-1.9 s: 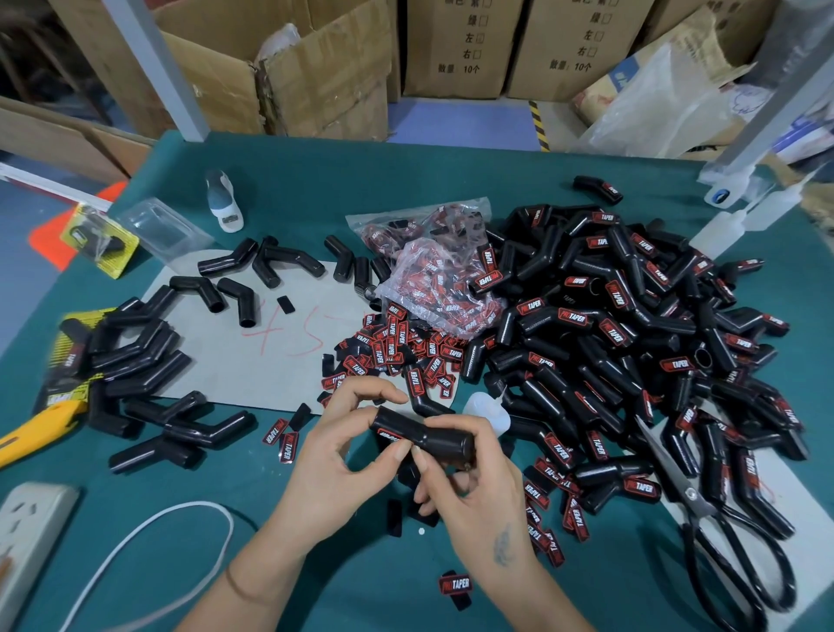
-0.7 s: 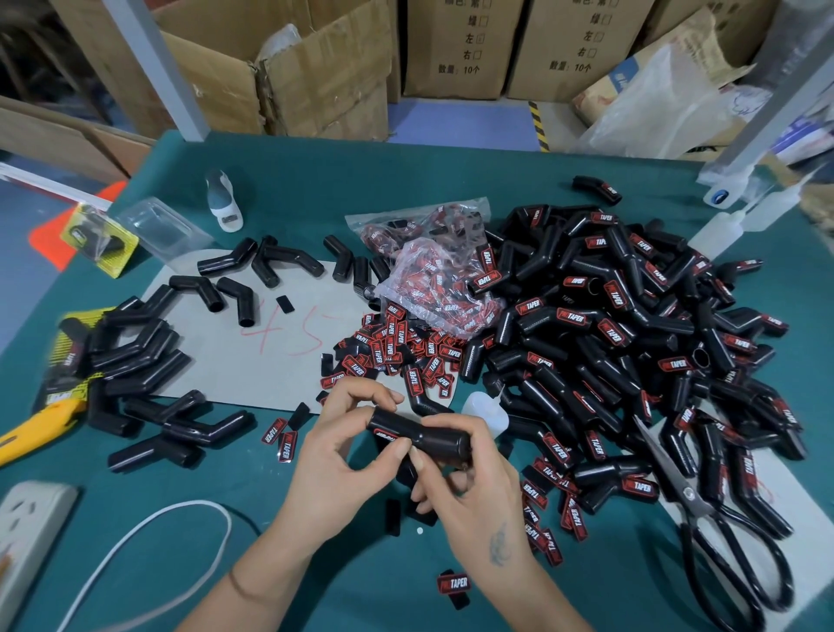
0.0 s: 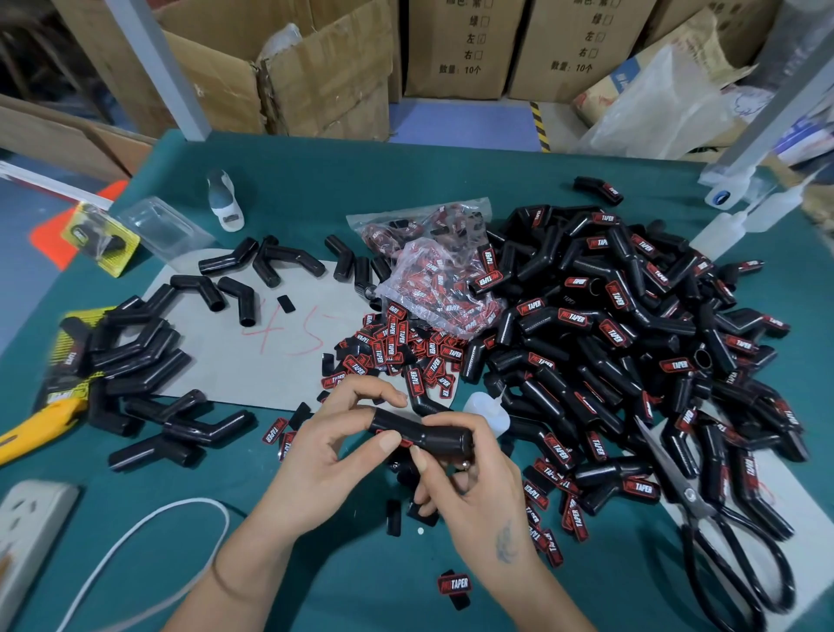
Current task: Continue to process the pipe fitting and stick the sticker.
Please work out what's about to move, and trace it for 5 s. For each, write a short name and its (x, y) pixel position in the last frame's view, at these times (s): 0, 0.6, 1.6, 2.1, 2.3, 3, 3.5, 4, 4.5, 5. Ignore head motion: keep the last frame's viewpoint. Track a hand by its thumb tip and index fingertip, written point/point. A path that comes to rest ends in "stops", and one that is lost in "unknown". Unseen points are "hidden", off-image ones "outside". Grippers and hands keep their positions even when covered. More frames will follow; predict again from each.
left hand: (396, 415)/(414, 418) (407, 433)/(414, 427) (404, 429)/(411, 425) (408, 437)/(420, 432) (406, 436)/(417, 432) (391, 421)/(402, 419) (364, 400)/(384, 422) (375, 401)/(394, 420) (367, 396)/(390, 415) (366, 424)/(382, 386)
right hand: (415, 454)/(425, 426) (413, 452)/(423, 424) (428, 441)/(422, 418) (432, 437)/(423, 440) (430, 436)/(424, 440) (423, 441)/(420, 418) (426, 433)/(399, 439) (431, 430)/(409, 425) (416, 459)/(414, 428) (425, 467)/(445, 436)

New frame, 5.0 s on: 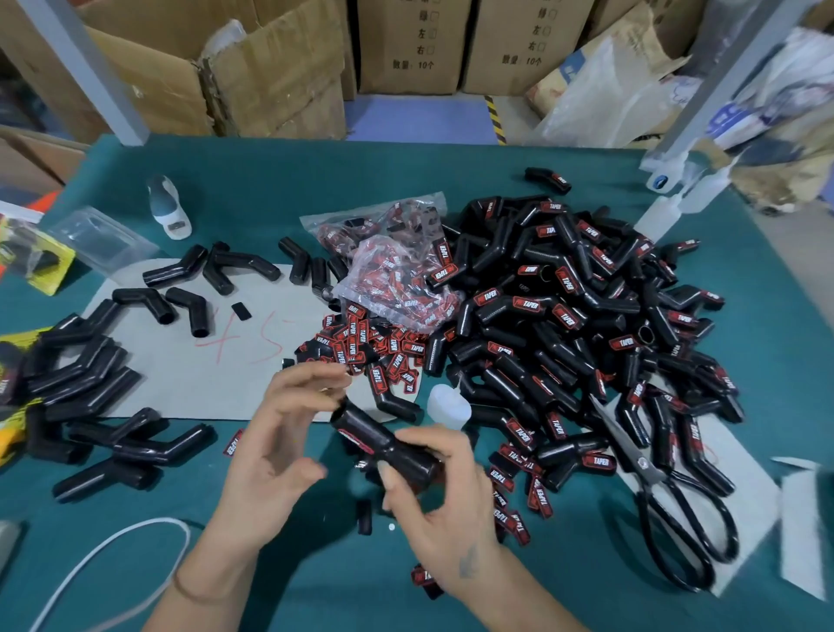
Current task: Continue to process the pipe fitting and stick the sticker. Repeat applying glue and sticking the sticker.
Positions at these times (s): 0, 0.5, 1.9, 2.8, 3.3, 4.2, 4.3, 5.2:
black elbow pipe fitting with red sticker: (386, 447) (539, 339) hidden hidden hidden hidden hidden hidden
plain black elbow pipe fitting: (194, 304) (194, 304) (246, 358) (318, 407) (324, 393) (330, 403) stops
white squeeze glue bottle: (448, 407) (448, 407) (443, 399) (455, 391) (479, 398) (473, 406) stops
left hand: (321, 426)/(338, 386) (305, 388)/(336, 374) (243, 392)/(241, 389) (328, 397)/(330, 342) (319, 393)/(338, 353) (330, 406)/(347, 362) stops
right hand: (386, 463)/(403, 431) (543, 351)/(553, 338) (440, 414)/(435, 391) (449, 402)/(457, 376) (479, 400)/(490, 372) (472, 414)/(485, 383) (463, 412)/(486, 383) (461, 416)/(488, 385)

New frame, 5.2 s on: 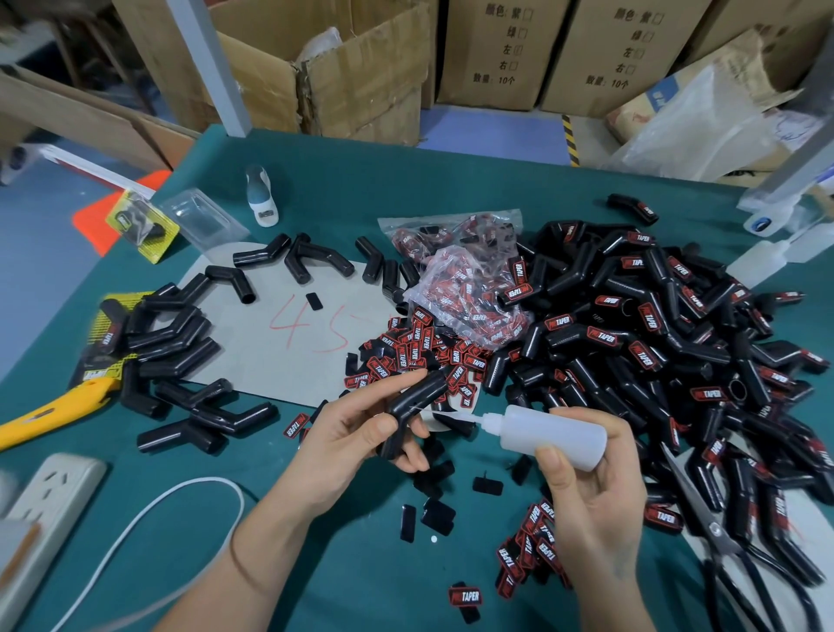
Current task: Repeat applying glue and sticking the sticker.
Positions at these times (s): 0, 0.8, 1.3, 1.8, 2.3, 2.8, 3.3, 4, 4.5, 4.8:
right hand: (531, 442)/(565, 415) (536, 441)/(566, 414) (544, 445)/(563, 416) (547, 444)/(566, 414) (547, 443)/(566, 414) (548, 445)/(567, 415) (550, 444)/(566, 414) (545, 445)/(564, 414) (551, 442)/(574, 415) (558, 441)/(578, 411)

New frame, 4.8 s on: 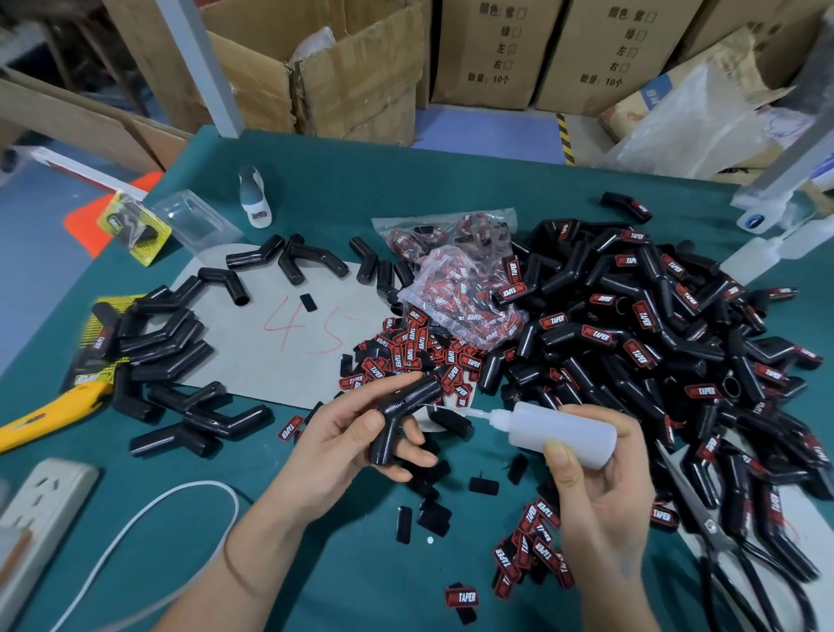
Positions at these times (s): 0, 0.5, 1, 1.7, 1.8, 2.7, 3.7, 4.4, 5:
right hand: (553, 441)/(572, 411) (556, 439)/(576, 409) (562, 439)/(582, 409) (563, 436)/(584, 407) (566, 435)/(587, 405) (572, 438)/(595, 407) (561, 436)/(596, 411) (564, 436)/(594, 410) (568, 439)/(592, 409)

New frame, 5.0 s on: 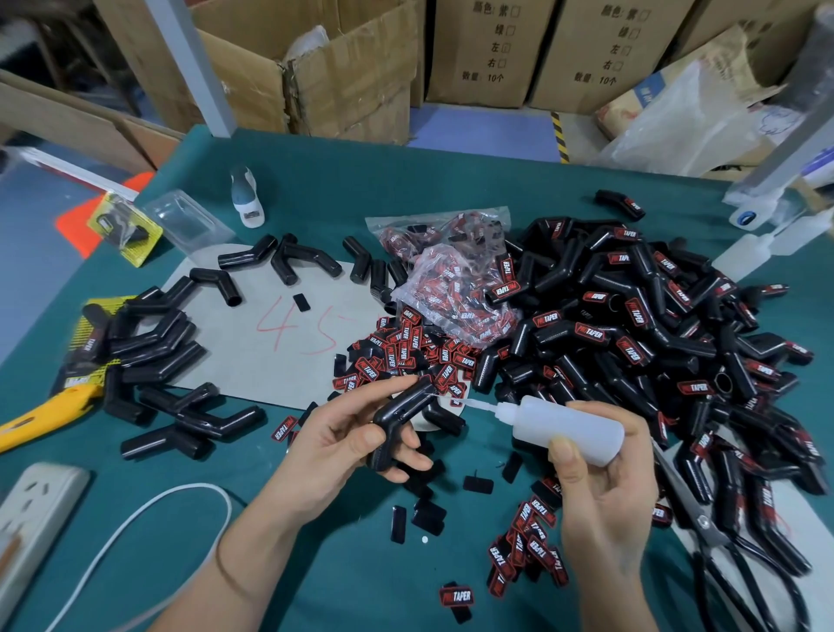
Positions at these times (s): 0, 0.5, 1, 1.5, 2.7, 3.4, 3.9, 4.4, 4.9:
white squeeze glue bottle: (564, 429) (565, 429) (563, 429) (555, 431) (548, 435) (553, 433) (558, 431) (564, 431) (567, 430)
right hand: (560, 437)/(584, 406) (560, 438)/(587, 408) (553, 433)/(583, 407) (554, 439)/(573, 407) (544, 444)/(562, 415) (539, 438)/(566, 411) (553, 441)/(573, 410) (558, 438)/(583, 407) (562, 438)/(586, 408)

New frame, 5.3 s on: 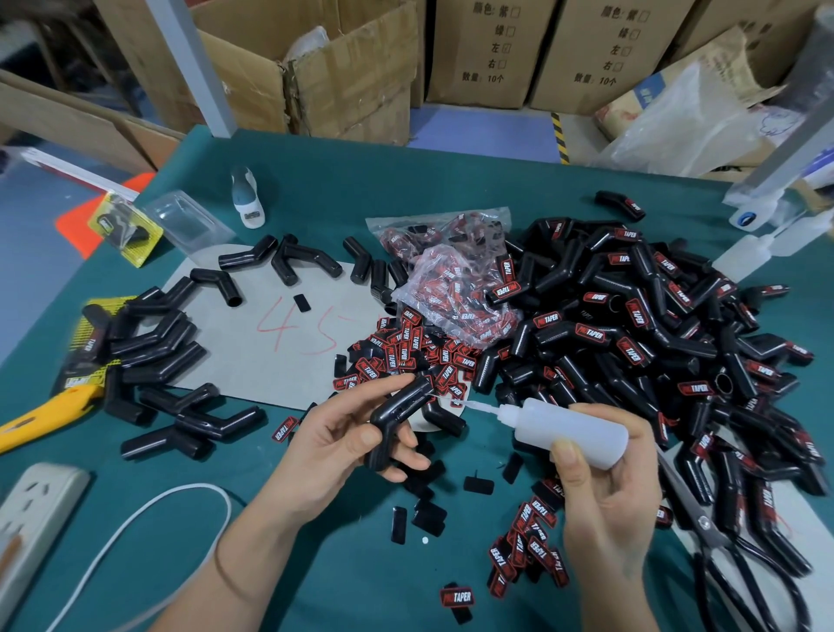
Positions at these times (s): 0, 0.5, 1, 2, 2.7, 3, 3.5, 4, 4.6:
white squeeze glue bottle: (567, 431) (562, 432) (550, 436) (556, 434) (563, 433) (564, 433) (567, 432) (559, 435) (559, 433)
right hand: (558, 438)/(590, 410) (559, 443)/(580, 411) (549, 445)/(567, 414) (554, 440)/(573, 409) (558, 440)/(580, 409) (561, 443)/(581, 412) (550, 438)/(583, 412) (555, 442)/(576, 411) (551, 444)/(571, 413)

